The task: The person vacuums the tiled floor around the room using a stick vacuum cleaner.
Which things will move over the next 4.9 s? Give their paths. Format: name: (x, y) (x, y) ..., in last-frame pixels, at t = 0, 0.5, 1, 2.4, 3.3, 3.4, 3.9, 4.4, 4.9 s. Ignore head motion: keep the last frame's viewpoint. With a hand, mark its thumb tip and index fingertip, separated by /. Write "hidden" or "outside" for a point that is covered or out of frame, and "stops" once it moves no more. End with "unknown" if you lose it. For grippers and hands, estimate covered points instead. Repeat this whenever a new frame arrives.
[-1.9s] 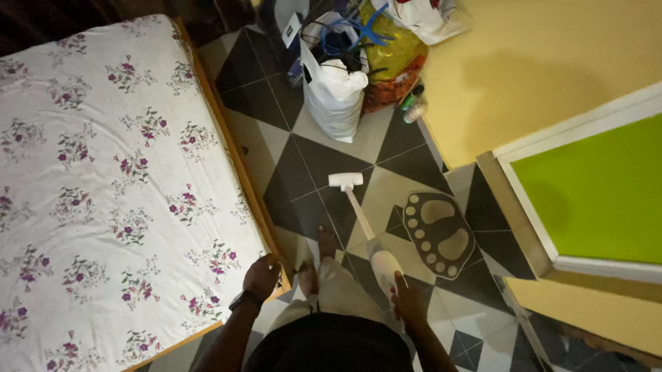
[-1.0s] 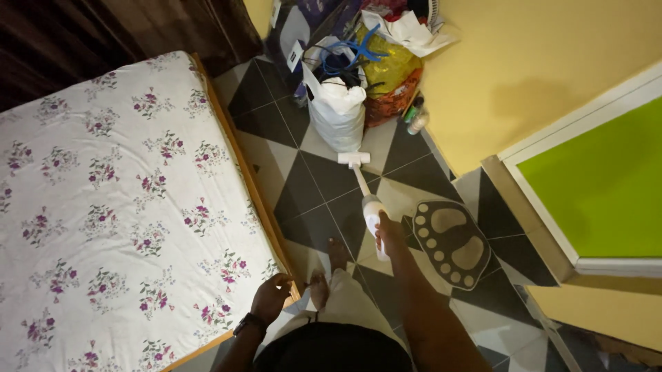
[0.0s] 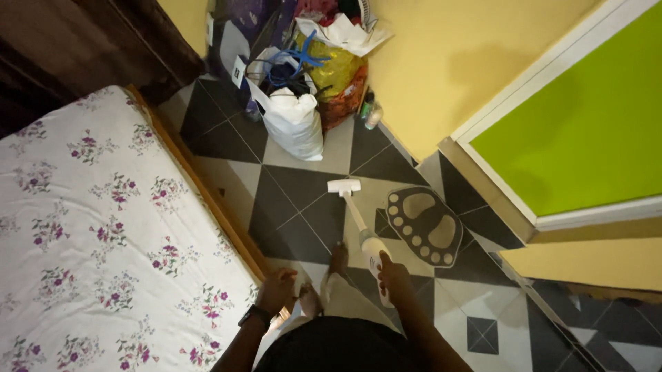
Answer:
white stick vacuum cleaner: (368, 240) (371, 192) (376, 141) (335, 73) (329, 55) (328, 54) (332, 59) (339, 72) (344, 44)
left hand: (292, 277)/(295, 273) (301, 231)/(300, 228) (322, 165)/(320, 164) (280, 60)/(283, 63) (286, 46)/(290, 51) (286, 42)/(290, 47) (308, 60)/(309, 68) (324, 67)/(322, 80) (329, 56)/(336, 55)
right hand: (383, 253)/(377, 270) (382, 201)/(376, 218) (386, 149)/(381, 166) (344, 87)/(344, 89) (332, 61)/(324, 78) (331, 60)/(322, 77) (322, 75)/(331, 67) (339, 82)/(329, 97) (344, 59)/(331, 75)

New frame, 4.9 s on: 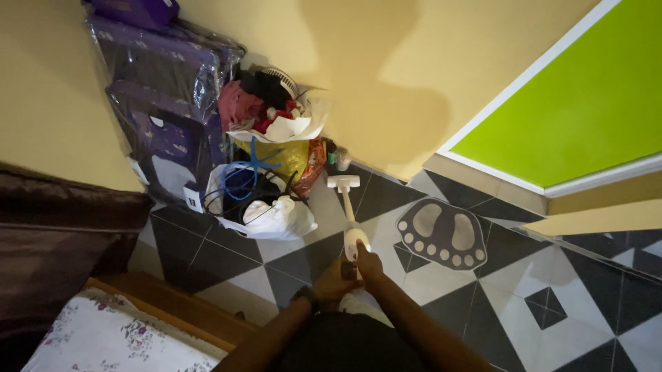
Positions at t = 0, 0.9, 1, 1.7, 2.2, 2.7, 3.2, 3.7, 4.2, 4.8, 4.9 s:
white stick vacuum cleaner: (354, 230) (377, 256) (379, 256) (381, 211) (377, 192) (355, 170) (343, 174) (350, 198) (357, 174) (358, 176) (360, 184)
left hand: (362, 283)/(360, 262) (378, 323)/(376, 298) (376, 325)/(375, 299) (381, 259)/(374, 237) (371, 236)/(368, 217) (346, 206)/(354, 200) (326, 192)/(329, 194) (319, 205)/(324, 206) (314, 207)/(315, 210) (312, 206)/(310, 206) (313, 202)/(316, 204)
right hand: (361, 241)/(352, 257) (384, 276)/(373, 294) (385, 277)/(373, 297) (383, 221)/(370, 232) (379, 204)/(367, 215) (364, 185)/(353, 198) (348, 191)/(335, 205) (356, 218)/(343, 234) (358, 189)/(346, 202) (360, 193)/(348, 206) (362, 203)/(350, 217)

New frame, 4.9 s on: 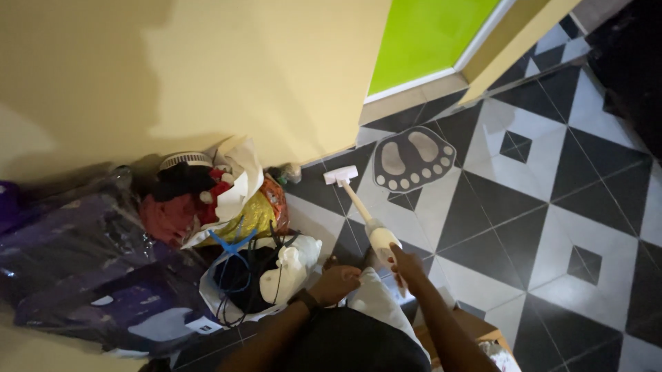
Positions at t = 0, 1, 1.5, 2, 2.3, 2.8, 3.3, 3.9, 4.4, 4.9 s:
white stick vacuum cleaner: (376, 228) (389, 240) (391, 260) (423, 343) (429, 332) (436, 302) (455, 338) (461, 315) (467, 252) (500, 198)
left hand: (359, 283)/(359, 279) (377, 300)/(374, 290) (373, 316)/(370, 306) (381, 345)/(377, 331) (388, 358)/(383, 343) (393, 364)/(388, 348) (417, 366)/(411, 351) (446, 347)/(435, 345) (452, 288)/(445, 284) (496, 237)/(489, 227)
right hand: (393, 245)/(390, 262) (401, 256)/(395, 272) (401, 287)/(396, 296) outside (439, 362)/outside (437, 327)/(421, 335) (462, 368)/outside (458, 336)/(438, 342) (458, 267)/(439, 271) (484, 213)/(465, 218)

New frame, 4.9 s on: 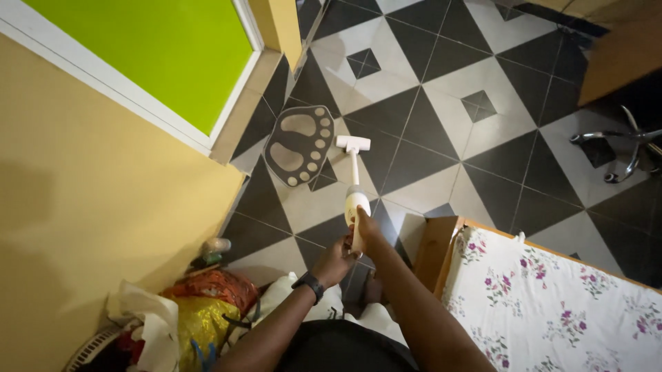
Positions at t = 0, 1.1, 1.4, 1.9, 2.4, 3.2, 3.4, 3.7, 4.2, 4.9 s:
white stick vacuum cleaner: (356, 194) (351, 145) (364, 107) (379, 45) (379, 11) outside outside outside outside outside
left hand: (361, 252)/(356, 239) (348, 183)/(345, 182) (362, 144)/(357, 142) (380, 81)/(367, 72) (382, 43)/(376, 45) outside outside outside outside outside
right hand: (360, 208)/(351, 221) (356, 164)/(347, 179) (368, 126)/(359, 141) (380, 64)/(375, 84) (382, 21)/(377, 39) outside/(403, 18) outside/(404, 1) outside outside outside

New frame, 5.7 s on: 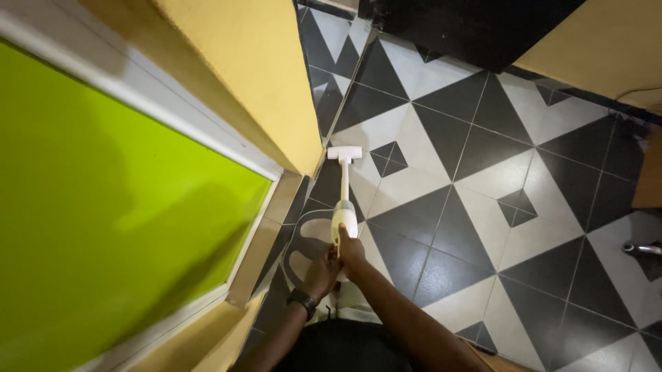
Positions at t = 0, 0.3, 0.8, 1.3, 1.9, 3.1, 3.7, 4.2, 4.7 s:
white stick vacuum cleaner: (344, 210) (344, 197) (355, 196) (405, 138) (441, 94) (440, 19) (445, 2) outside outside
left hand: (342, 255)/(334, 244) (341, 252)/(330, 235) (347, 236)/(348, 233) (395, 178)/(393, 169) (432, 129)/(419, 124) (433, 51)/(426, 49) (449, 5)/(439, 28) outside outside
right hand: (343, 224)/(335, 241) (342, 210)/(335, 226) (351, 213)/(345, 233) (402, 153)/(391, 169) (441, 107)/(432, 124) (442, 30)/(435, 47) (443, 16)/(430, 41) outside/(434, 3) outside

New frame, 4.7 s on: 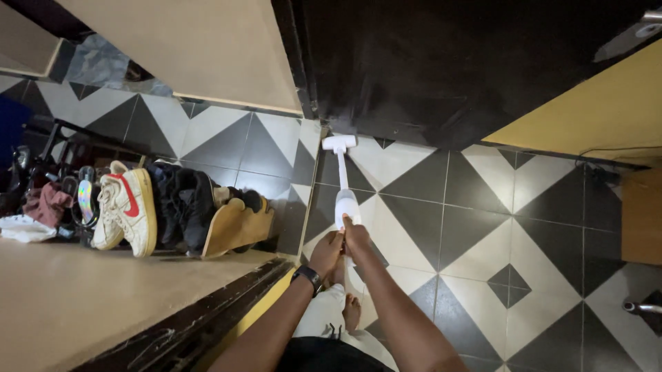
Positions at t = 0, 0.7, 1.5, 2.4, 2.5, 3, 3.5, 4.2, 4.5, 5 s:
white stick vacuum cleaner: (345, 197) (391, 261) (396, 250) (386, 234) (389, 245) (428, 320) outside (430, 347) (427, 308) (422, 268)
left hand: (342, 231)/(346, 237) (369, 256)/(367, 257) (366, 269)/(366, 270) (359, 279)/(358, 278) (361, 281)/(360, 277) (367, 291)/(367, 289) (385, 315)/(384, 313) (371, 313)/(369, 311) (371, 308)/(369, 308) (370, 304)/(367, 305)
right hand: (344, 216)/(344, 233) (409, 294)/(405, 312) (407, 277)/(401, 297) (390, 256)/(382, 269) (391, 268)/(384, 282) (449, 360)/outside outside outside (435, 336)/(419, 347) (425, 288)/(411, 301)

